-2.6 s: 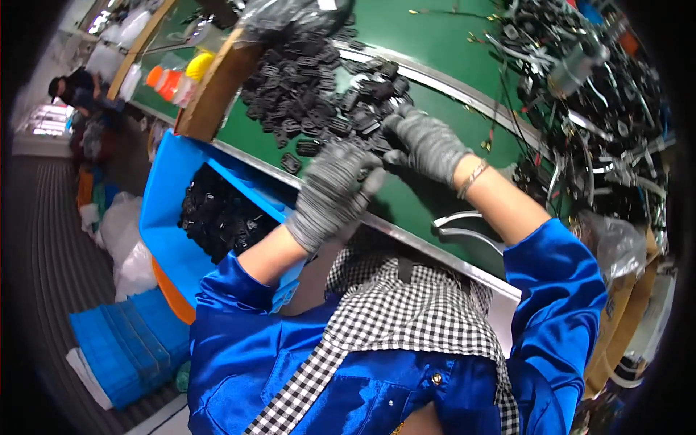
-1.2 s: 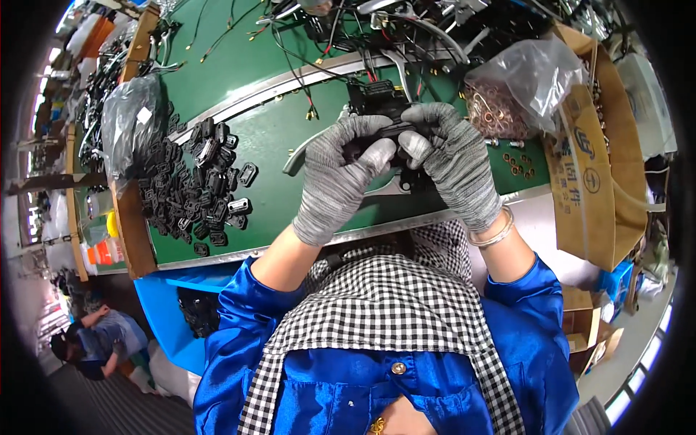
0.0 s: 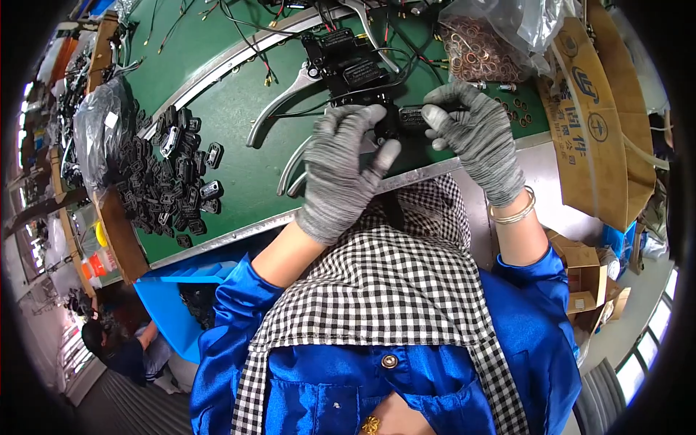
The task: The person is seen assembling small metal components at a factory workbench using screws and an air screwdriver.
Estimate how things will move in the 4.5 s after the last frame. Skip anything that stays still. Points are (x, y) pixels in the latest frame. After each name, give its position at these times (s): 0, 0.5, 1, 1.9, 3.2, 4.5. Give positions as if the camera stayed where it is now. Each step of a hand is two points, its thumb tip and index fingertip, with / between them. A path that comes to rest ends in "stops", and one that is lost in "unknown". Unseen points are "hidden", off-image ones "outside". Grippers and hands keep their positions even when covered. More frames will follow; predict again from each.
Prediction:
black plastic reservoir cover: (413, 117) (419, 112) (425, 106) (434, 101) (429, 101) (451, 120)
black brake assembly with silver lever: (394, 123) (413, 119) (417, 110) (419, 99) (419, 100) (438, 125)
left hand: (390, 145)/(378, 108) (417, 122)/(404, 84) (425, 130)/(396, 91) (425, 111)/(405, 85) (423, 115)/(401, 84) (366, 83)/(341, 57)
right hand: (433, 107)/(433, 100) (431, 86)/(438, 68) unknown

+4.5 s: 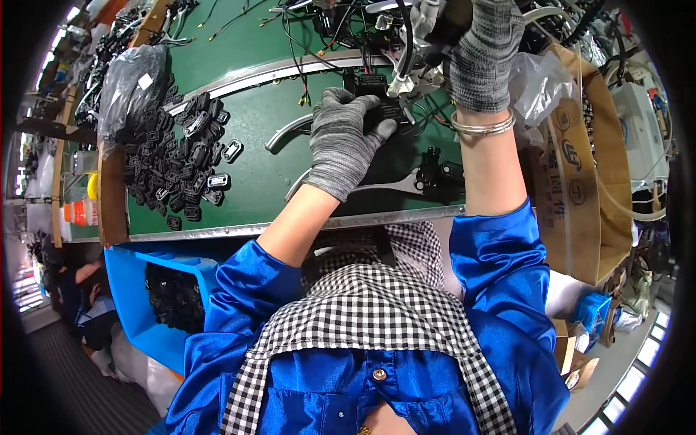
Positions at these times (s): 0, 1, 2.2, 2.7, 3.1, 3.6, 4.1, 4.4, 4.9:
gold auto-feed screwdriver: hidden hidden (439, 12) outside outside outside outside outside outside
left hand: (386, 127)/(371, 99) (390, 130)/(374, 106) (394, 133)/(378, 101) (374, 91)/(357, 67) (376, 90)/(359, 69) (379, 93)/(363, 74) (382, 94)/(366, 66) (384, 94)/(367, 63) (372, 96)/(356, 74)

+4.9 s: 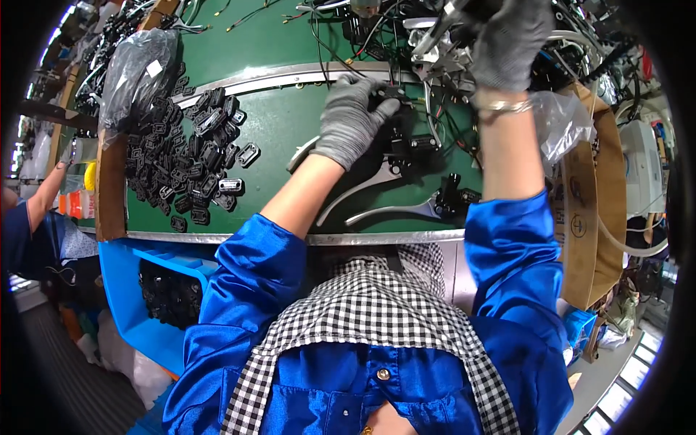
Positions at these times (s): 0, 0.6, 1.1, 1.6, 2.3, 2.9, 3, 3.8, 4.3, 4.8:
black plastic reservoir cover: (469, 197) (469, 197) (469, 197) (469, 197) (469, 197) (469, 197) (469, 197) (430, 179) hidden hidden
black brake assembly with silver lever: (456, 199) (456, 199) (456, 199) (456, 199) (456, 199) (456, 199) (456, 199) (419, 180) (405, 111) (455, 111)
black brake assembly with silver lever: (413, 149) (393, 138) (387, 126) (382, 131) (380, 132) (377, 129) (375, 132) (319, 111) (325, 108) (403, 104)
black brake assembly with silver lever: (386, 96) (324, 95) (324, 95) (324, 95) (324, 95) (324, 95) (324, 95) (344, 82) (367, 89) (472, 80)
gold auto-feed screwdriver: (468, 16) outside stops
silver air screwdriver: (365, 5) outside (390, 8) (388, 51) (391, 66) (398, 37) (414, 32) outside stops
left hand: (394, 108)/(378, 84) (393, 158)/(378, 121) (390, 141)/(376, 111) (387, 144)/(368, 118) (386, 144)/(358, 108) (382, 150)/(353, 110) (367, 159)/(341, 122) (293, 144)/(281, 121) (342, 135)/(342, 99) (421, 152)/(403, 133)
right hand: outside outside (356, 26)/(353, 6) (360, 51)/(363, 37) (360, 68)/(365, 56) (379, 34)/(379, 15) (398, 18)/outside (418, 192)/(430, 160) (434, 151)/(459, 108) (583, 190)/(582, 186)

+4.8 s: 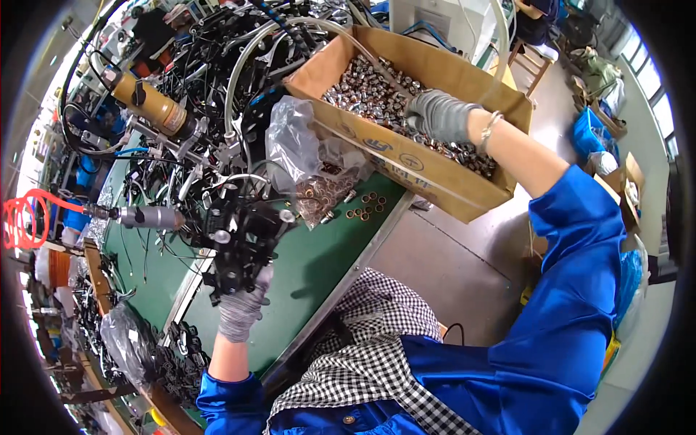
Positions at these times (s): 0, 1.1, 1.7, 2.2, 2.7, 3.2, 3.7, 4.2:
black brake assembly with silver lever: (261, 225) (232, 246) (233, 258) (239, 256) (251, 249) (266, 245) (266, 248) (276, 241)
black brake assembly with silver lever: (231, 264) (212, 291) (212, 304) (226, 305) (235, 300) (248, 297) (242, 297) (253, 290)
black brake assembly with silver lever: (225, 223) (182, 260) (173, 277) (181, 281) (191, 273) (215, 257) (217, 249) (229, 242)
silver bolt with copper washers: hidden hidden (212, 245) (238, 239) (262, 233) (284, 227) (287, 229) (299, 225)
left hand: (268, 274)/(257, 269) (258, 287)/(250, 283) (254, 305)/(252, 300) (261, 303)/(242, 288) (257, 297)/(229, 274) (249, 285)/(239, 258) (274, 288)/(240, 258) (286, 285)/(255, 253)
right hand: (416, 114)/(414, 111) (360, 104)/(341, 87) (224, 245)/(211, 231) (244, 242)/(239, 231) (263, 226)/(272, 218) (304, 214)/(303, 216) (383, 110)/(370, 107) (380, 107)/(372, 102)

